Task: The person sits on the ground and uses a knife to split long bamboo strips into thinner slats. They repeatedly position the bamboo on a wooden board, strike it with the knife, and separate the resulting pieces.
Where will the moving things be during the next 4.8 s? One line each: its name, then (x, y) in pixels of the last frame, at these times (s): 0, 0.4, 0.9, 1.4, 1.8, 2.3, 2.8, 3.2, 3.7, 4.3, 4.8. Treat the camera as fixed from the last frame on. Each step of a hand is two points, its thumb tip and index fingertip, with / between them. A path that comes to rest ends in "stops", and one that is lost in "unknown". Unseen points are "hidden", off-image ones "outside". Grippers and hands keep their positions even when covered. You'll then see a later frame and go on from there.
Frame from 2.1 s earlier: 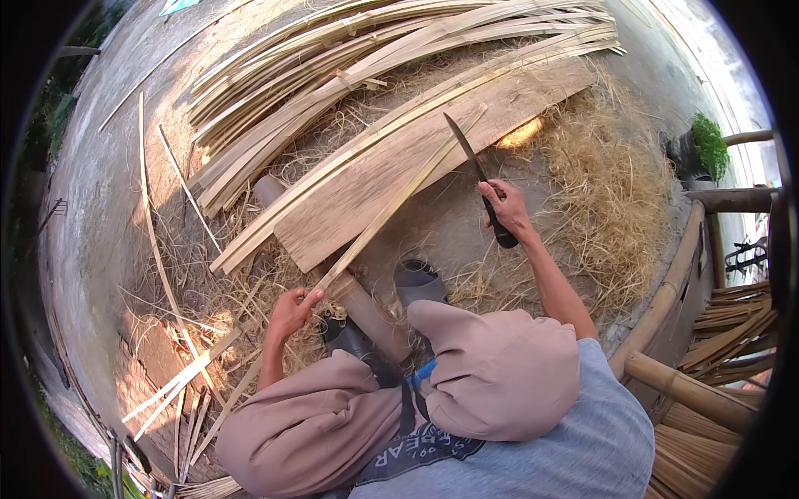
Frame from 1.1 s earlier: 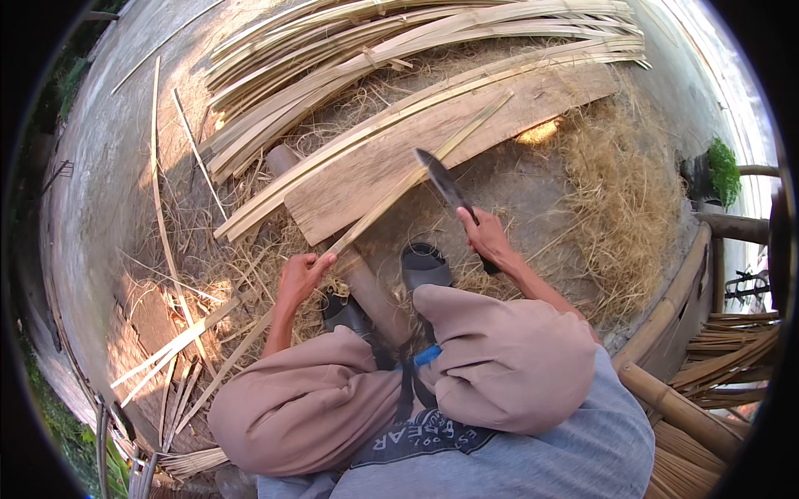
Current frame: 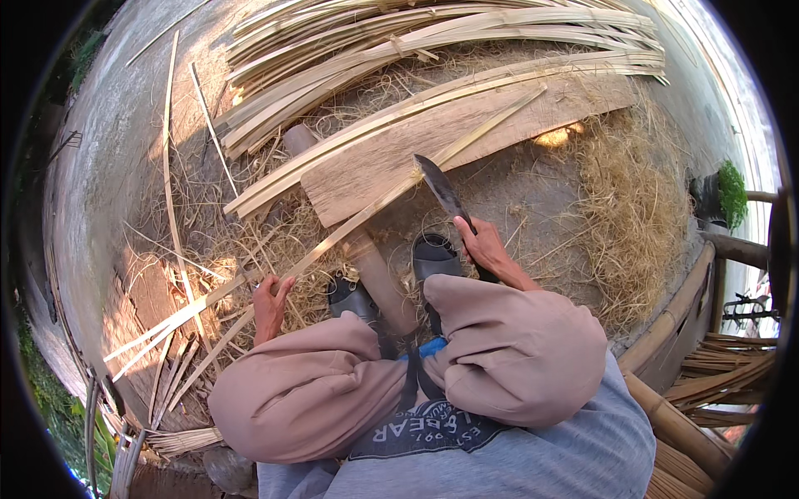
black-handled knife: (454, 210) (479, 186) (470, 190) (445, 207) (472, 184) (491, 166) (465, 191) (436, 214) (441, 203) (405, 233) (508, 158)
long thin bamboo strip: (367, 213) (367, 211) (369, 206) (369, 207) (370, 207) (370, 206) (368, 209) (369, 211) (368, 209) (369, 211) (390, 203)
left hand: (291, 280)/(280, 290) (301, 269)/(288, 280) (312, 259)/(299, 272) (319, 257)/(307, 271) (321, 257)/(310, 268) (320, 256)/(309, 265) (319, 258)/(308, 269) (325, 255)/(314, 267) (340, 240)/(325, 253) (317, 268)/(306, 282) (358, 242)/(351, 225)
right hand: (463, 211)/(468, 234) (478, 194)/(471, 215) (462, 198)/(459, 219) (449, 211)/(453, 232) (471, 189)/(472, 211) (489, 170)/(484, 193) (457, 203)/(460, 225) (443, 220)/(447, 239) (439, 216)/(446, 239) (418, 244)/(433, 247) (503, 172)/(516, 169)

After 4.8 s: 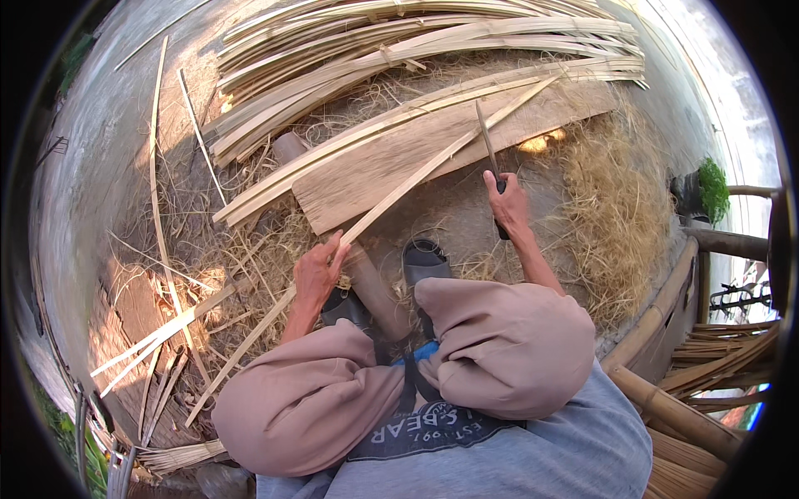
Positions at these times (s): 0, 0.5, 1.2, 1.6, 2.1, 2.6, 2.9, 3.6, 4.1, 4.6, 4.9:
black-handled knife: (492, 163) (438, 179) (537, 151) (486, 166) (512, 149) (525, 146) (434, 193) (489, 155) (516, 158) (492, 173) (483, 174)
long thin bamboo strip: (378, 210) (378, 206) (374, 219) (375, 215) (371, 216) (381, 208) (375, 213) (353, 253) (353, 244) (344, 248) (339, 250)
left hand: (347, 249)/(339, 233) (355, 239)/(350, 228) (308, 288)/(304, 272) (315, 281)/(309, 263) (308, 282)/(306, 272) (321, 266)/(326, 267) (312, 277)/(313, 296) (255, 307)/(254, 303) (310, 284)/(306, 314) (297, 290)/(293, 318) (298, 290)/(292, 315)
right hand: (488, 177)/(499, 174) (439, 210)/(457, 221) (525, 150)/(526, 177) (474, 183)/(487, 199) (504, 155)/(512, 178) (513, 151)/(519, 174) (446, 206)/(462, 220) (489, 159)/(500, 185) (500, 165)/(508, 185) (500, 179)/(511, 201) (487, 186)/(504, 199)

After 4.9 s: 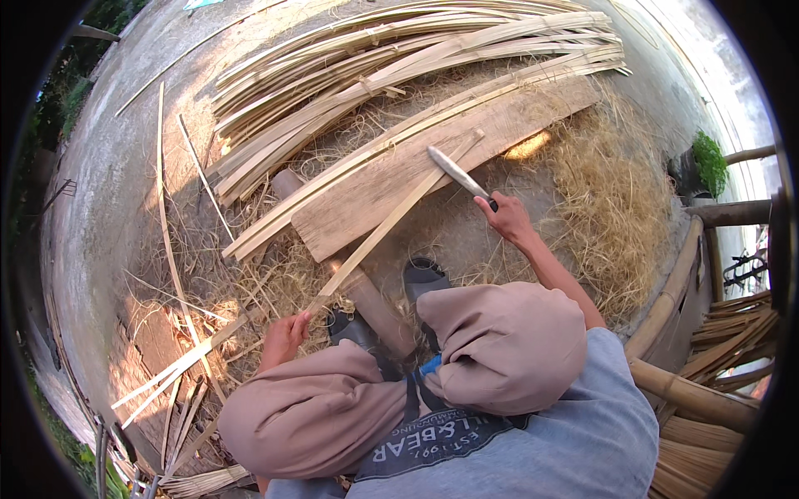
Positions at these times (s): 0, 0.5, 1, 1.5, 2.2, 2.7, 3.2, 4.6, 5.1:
black-handled knife: (472, 187) (475, 181) (493, 168) (508, 160) (478, 170) (516, 164) (516, 164) (516, 164) (510, 166)
long thin bamboo strip: (342, 274) (338, 275) (341, 277) (338, 275) (334, 275) (248, 363) (220, 333) (185, 354) hidden
long thin bamboo strip: hidden hidden hidden hidden hidden hidden hidden (395, 144) (416, 134)
left hand: (306, 315)/(303, 339) (307, 316)/(303, 337) (309, 320)/(307, 340) (308, 327)/(297, 337) (303, 323)/(300, 304) (282, 340)/(279, 322) (281, 309)/(296, 301) (250, 237)/(246, 228) (255, 223)/(250, 219)
right hand: (477, 198)/(496, 210) (478, 190)/(495, 205) (491, 180)/(504, 197) (508, 168)/(525, 190) (480, 185)/(494, 204) (436, 185)/(446, 174) (326, 274)/(339, 261) (513, 186)/(532, 172) (512, 193)/(522, 175)

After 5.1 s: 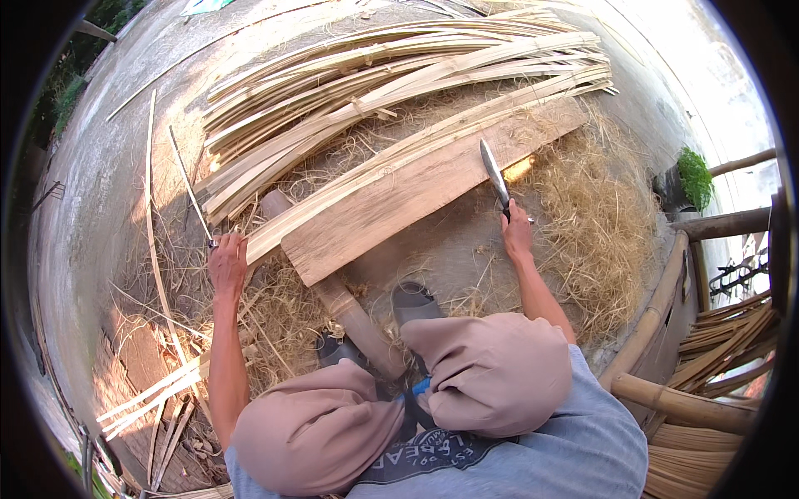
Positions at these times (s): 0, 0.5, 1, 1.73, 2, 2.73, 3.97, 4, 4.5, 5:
black-handled knife: (501, 190) (506, 202) (403, 245) (467, 203) (515, 190) (543, 223) (400, 257) (414, 244) (373, 285) (443, 212)
long thin bamboo strip: (409, 157) (410, 204) (393, 229) (397, 228) (390, 237) (430, 207) (410, 216) (410, 219) (410, 202) (411, 209)
left hand: (246, 241)/(241, 237) (286, 294)/(276, 277) (313, 291)/(302, 309) (268, 333)/(259, 347) (231, 358)/(225, 371) (256, 351)/(254, 363) (308, 319)/(306, 314) (302, 327)/(300, 322) (318, 314)/(304, 326) (301, 346)/(291, 354)
right hand: (502, 216)/(512, 198) (501, 210)/(500, 220) (407, 258)/(425, 267) (468, 215)/(482, 233) (508, 198)/(517, 221) (545, 216)/(525, 231) (430, 246)/(448, 249) (427, 258)/(446, 256) (391, 292)/(413, 290) (449, 224)/(468, 235)

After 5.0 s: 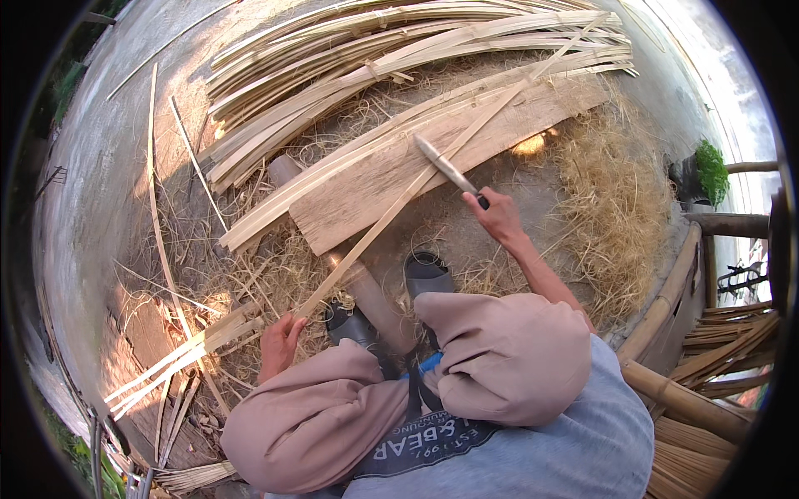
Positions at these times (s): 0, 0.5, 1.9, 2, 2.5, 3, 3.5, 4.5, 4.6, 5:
black-handled knife: (458, 180) (414, 224) (516, 157) (528, 147) (533, 149) (506, 156) (539, 139) (479, 158) (428, 199) (525, 144)
long thin bamboo strip: (424, 176) (425, 178) (461, 146) (468, 140) (462, 153) (459, 147) (459, 146) (457, 134) (453, 136) (446, 136)
left hand: (307, 320)/(297, 328) (309, 318)/(298, 327) (340, 261)/(342, 273) (350, 264)/(341, 253) (343, 272)/(340, 270) (350, 271)/(347, 284) (349, 273)/(342, 283) (332, 260)/(328, 283) (328, 266)/(324, 288) (318, 271)/(320, 293)
right hand: (464, 193)/(483, 205) (429, 243)/(450, 241) (507, 166)/(513, 189) (525, 151)/(528, 177) (507, 158)/(512, 182) (503, 166)/(513, 187) (533, 142)/(537, 167) (479, 171)/(492, 186) (448, 208)/(466, 212) (520, 149)/(522, 173)

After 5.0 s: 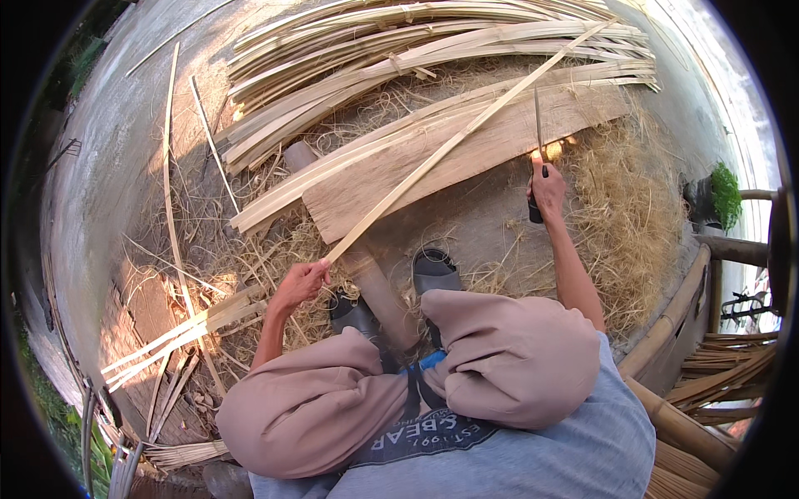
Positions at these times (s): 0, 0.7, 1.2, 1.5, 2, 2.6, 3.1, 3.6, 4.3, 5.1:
black-handled knife: (539, 150) (352, 267) (387, 225) (363, 245) (359, 266) (401, 196) (361, 257) (360, 280) (350, 280) (504, 223)
long thin bamboo strip: (462, 136) (464, 129) (459, 122) (456, 119) (458, 122) (447, 119) (451, 122) (449, 124) (450, 118) (421, 136)
left hand: (326, 261)/(326, 283) (447, 151)/(431, 151) (457, 127)/(451, 131) (453, 126)/(446, 131) (460, 127)/(452, 129) (450, 121)/(443, 129) (451, 124)/(445, 131) (455, 125)/(446, 125) (452, 120)/(451, 127) (403, 137)/(405, 165)
right hand: (534, 155)/(534, 179) (399, 289)/(400, 290) (396, 264)/(396, 248) (382, 292)/(380, 270) (388, 286)/(388, 272) (412, 244)/(411, 243) (380, 280)/(387, 275) (379, 295)/(386, 287) (382, 275)/(379, 261) (505, 237)/(506, 241)

